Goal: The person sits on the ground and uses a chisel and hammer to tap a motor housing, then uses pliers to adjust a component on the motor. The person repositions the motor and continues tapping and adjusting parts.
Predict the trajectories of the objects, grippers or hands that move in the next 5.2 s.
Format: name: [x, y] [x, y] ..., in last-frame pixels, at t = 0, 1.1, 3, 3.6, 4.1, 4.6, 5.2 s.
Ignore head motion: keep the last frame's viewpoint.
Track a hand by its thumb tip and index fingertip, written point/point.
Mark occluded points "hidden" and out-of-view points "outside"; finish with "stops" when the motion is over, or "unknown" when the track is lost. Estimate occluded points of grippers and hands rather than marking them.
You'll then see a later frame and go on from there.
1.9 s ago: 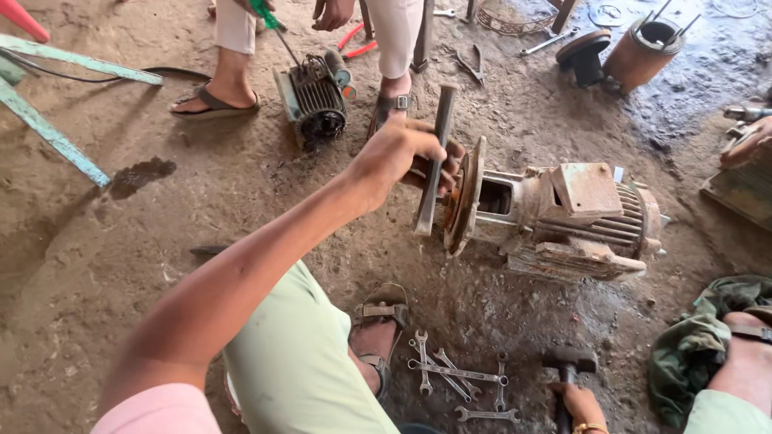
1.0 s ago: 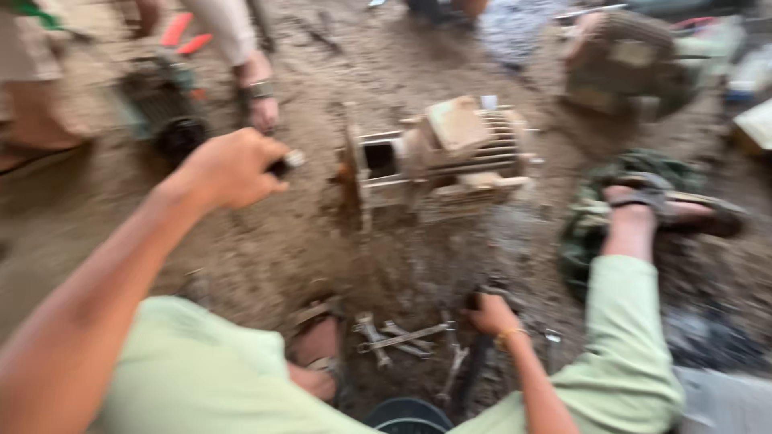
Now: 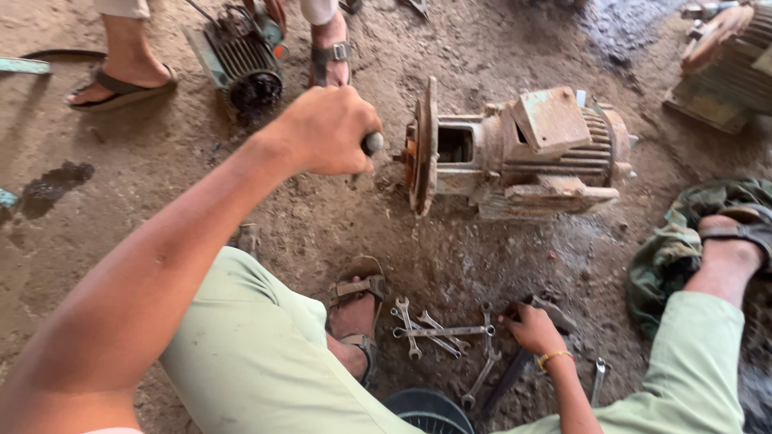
steel chisel: [367, 154] hidden [390, 183] hidden hidden [399, 182] [398, 176]
left hand: [358, 153]/[353, 148] [394, 170]/[392, 148] [394, 170]/[401, 156] [392, 160]/[399, 154] [393, 160]/[400, 153] [392, 168]/[401, 162] [397, 182]/[408, 158]
right hand: [498, 315]/[506, 313] [489, 297]/[497, 296] unknown

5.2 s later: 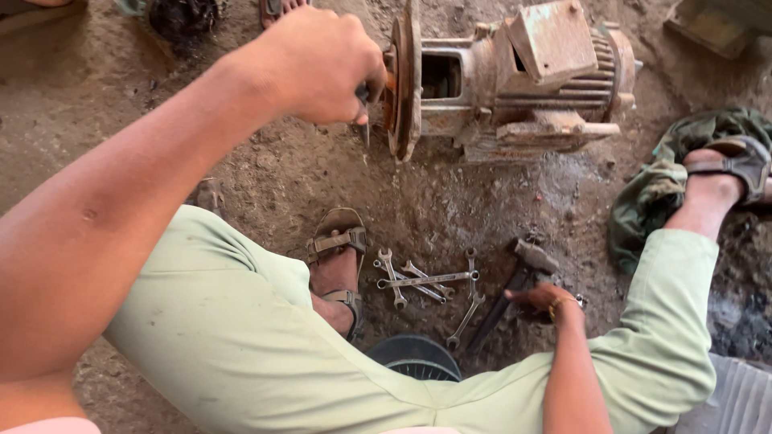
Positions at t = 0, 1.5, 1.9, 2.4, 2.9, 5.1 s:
steel chisel: [364, 111] [297, 98] [249, 98] [253, 99] [182, 37] [252, 65]
short sledge hammer: [513, 287] [474, 226] [436, 182] [524, 245] [466, 225] [440, 209]
left hand: [363, 119]/[376, 88] [304, 98]/[305, 57] [255, 93]/[253, 65] [227, 99]/[227, 71] [197, 45]/[179, 19] [236, 54]/[207, 47]
right hand: [507, 292]/[529, 306] [465, 222]/[464, 226] [440, 204]/[444, 199] [514, 237]/[510, 239] [450, 233]/[454, 234] [418, 235]/[427, 232]

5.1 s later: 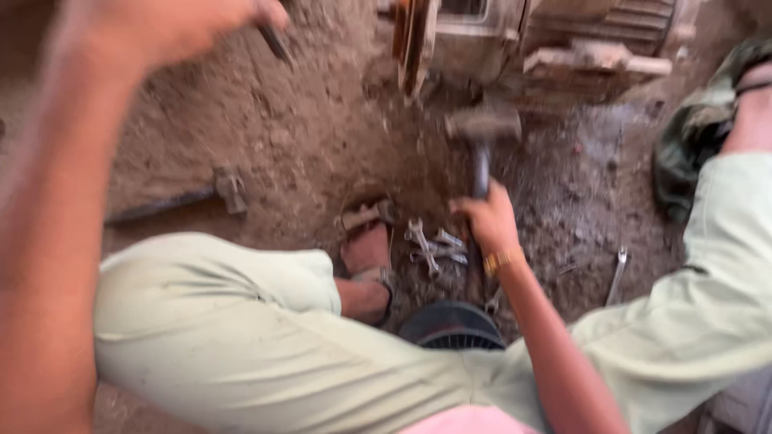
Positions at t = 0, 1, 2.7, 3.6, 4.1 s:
steel chisel: [270, 36] hidden hidden [350, 9] [354, 3]
short sledge hammer: [481, 175] [525, 240] [601, 251] stops
large rusty flanged electric motor: [543, 42] [543, 42] hidden [535, 9] [537, 1]
left hand: [252, 26]/[218, 20] outside unknown
right hand: [456, 203]/[465, 199] [516, 256]/[524, 250] [656, 116]/[672, 111] outside outside

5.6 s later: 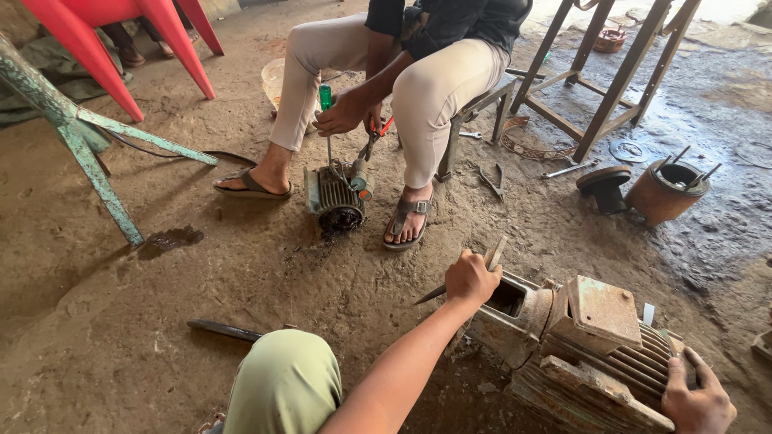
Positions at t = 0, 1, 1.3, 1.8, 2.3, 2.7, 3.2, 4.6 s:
steel chisel: [435, 293] [436, 295] [437, 296] [434, 295] [423, 305] [425, 307] [428, 310] [444, 290]
large rusty flanged electric motor: [585, 350] [580, 350] [584, 345] [581, 351] [564, 346] [548, 347] [565, 347] [592, 353]
left hand: [500, 264]/[479, 273] [498, 265]/[481, 273] [503, 266]/[480, 267] [502, 267]/[480, 269] [491, 281]/[472, 272] [483, 279]/[459, 260] [501, 283]/[473, 272] [504, 280]/[493, 267]
right hand: [673, 351]/[691, 344] [678, 356]/[694, 349] [679, 357]/[698, 357] [685, 349]/[691, 365] outside [717, 432]/[702, 430] [661, 398]/[688, 423] [682, 397]/[697, 415]

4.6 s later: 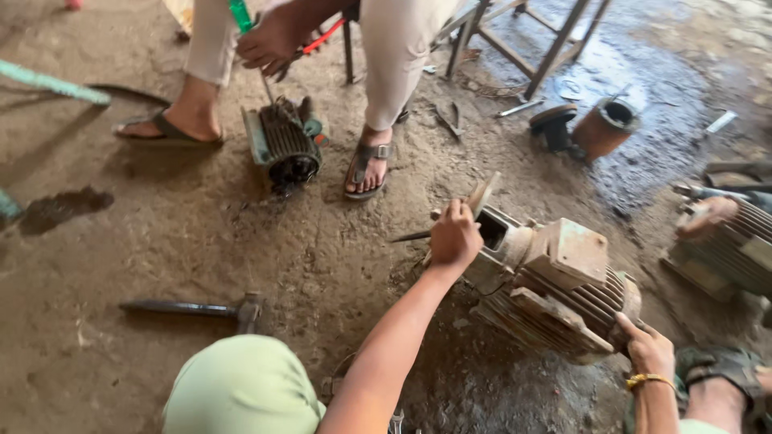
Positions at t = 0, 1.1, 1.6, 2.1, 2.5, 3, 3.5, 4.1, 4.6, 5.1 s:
steel chisel: [416, 236] [428, 217] [419, 218] [400, 218] [404, 221] hidden hidden [379, 300] stops
large rusty flanged electric motor: [549, 280] [557, 281] [548, 259] [543, 270] [544, 285] [536, 319] [526, 310] [527, 315] [523, 311] [530, 280]
left hand: [477, 222]/[466, 209] [487, 213]/[481, 196] [482, 212]/[471, 202] [466, 213]/[457, 197] [467, 209]/[461, 197] unknown

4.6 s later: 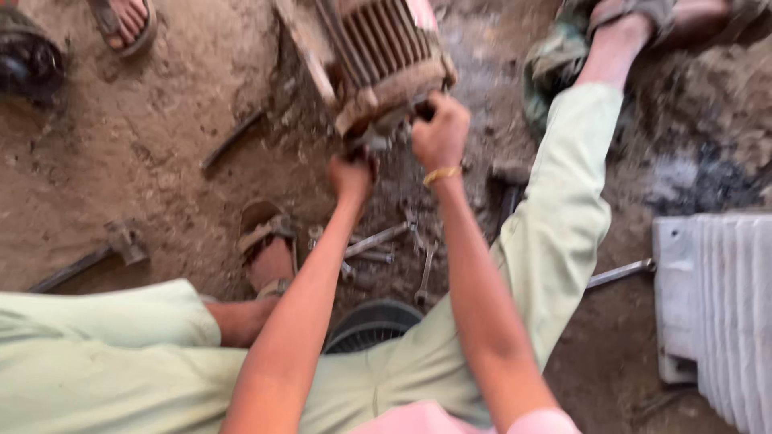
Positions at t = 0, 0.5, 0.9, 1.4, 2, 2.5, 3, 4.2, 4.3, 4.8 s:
large rusty flanged electric motor: [376, 51] [367, 8] outside outside [353, 6] [339, 0] [347, 32] [351, 32] [354, 32] [380, 39]
left hand: [369, 130]/[373, 144] [392, 116]/[386, 123] [391, 106]/[388, 116] [381, 128]/[370, 130] [371, 127]/[364, 136] [377, 139]/[379, 127] [366, 134]/[363, 133] [455, 130]/[441, 124] [467, 124]/[454, 119] [450, 139]/[445, 137]
right hand: [420, 104]/[416, 93] [445, 87]/[449, 84] [449, 82]/[454, 82] [437, 100]/[441, 91] [396, 123]/[397, 127] [389, 127]/[390, 124] [428, 101]/[427, 107] [443, 128]/[448, 137] [473, 120]/[474, 131] [547, 144]/[552, 152]

